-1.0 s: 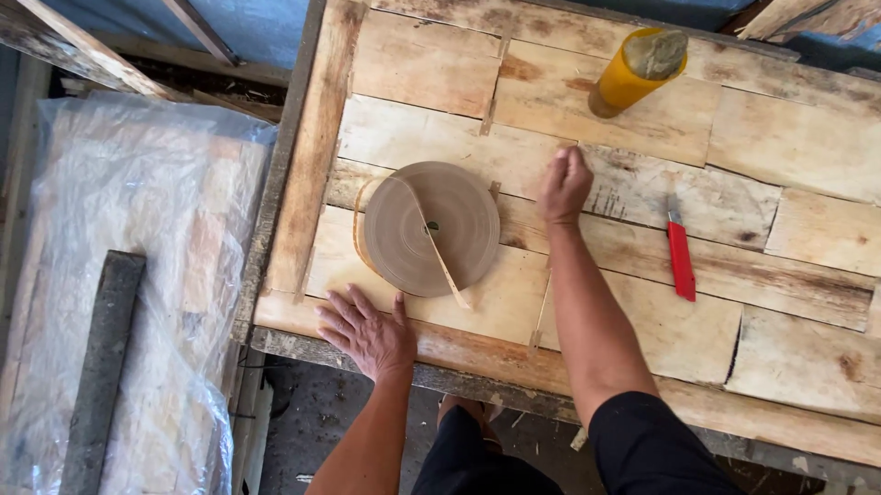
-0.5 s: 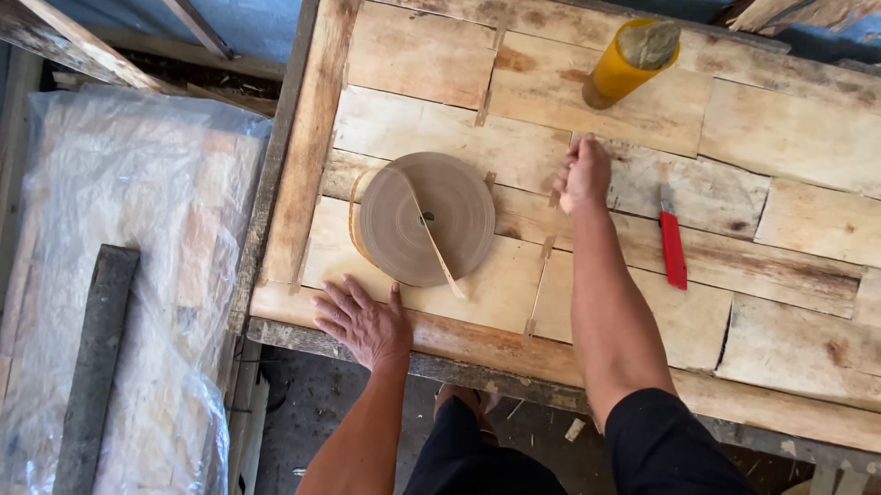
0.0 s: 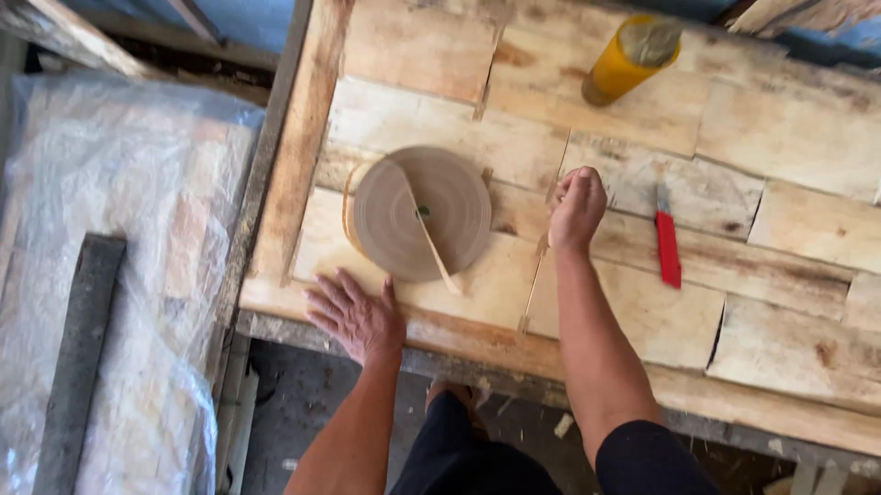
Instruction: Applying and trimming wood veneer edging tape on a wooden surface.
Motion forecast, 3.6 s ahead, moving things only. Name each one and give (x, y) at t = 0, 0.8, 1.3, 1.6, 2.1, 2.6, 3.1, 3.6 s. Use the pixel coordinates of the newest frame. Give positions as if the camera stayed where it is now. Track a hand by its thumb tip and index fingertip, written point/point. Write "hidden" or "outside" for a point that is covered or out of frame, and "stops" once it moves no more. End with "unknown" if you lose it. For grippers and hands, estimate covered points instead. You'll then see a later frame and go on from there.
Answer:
brown roll of veneer tape: (421, 213) (421, 213) (421, 213) (421, 213) (398, 213) (385, 211) stops
left hand: (389, 279)/(335, 268) (387, 277)/(336, 268) (384, 281)/(325, 274) (378, 277)/(322, 270) (354, 265)/(304, 240) (352, 265)/(307, 234) stops
right hand: (581, 162)/(567, 179) (579, 233)/(559, 245) (535, 257)/(525, 268) (485, 229)/(502, 200) (473, 221)/(484, 196) (521, 106)/(504, 116) (498, 151)/(483, 164) (496, 7)/(484, 28)

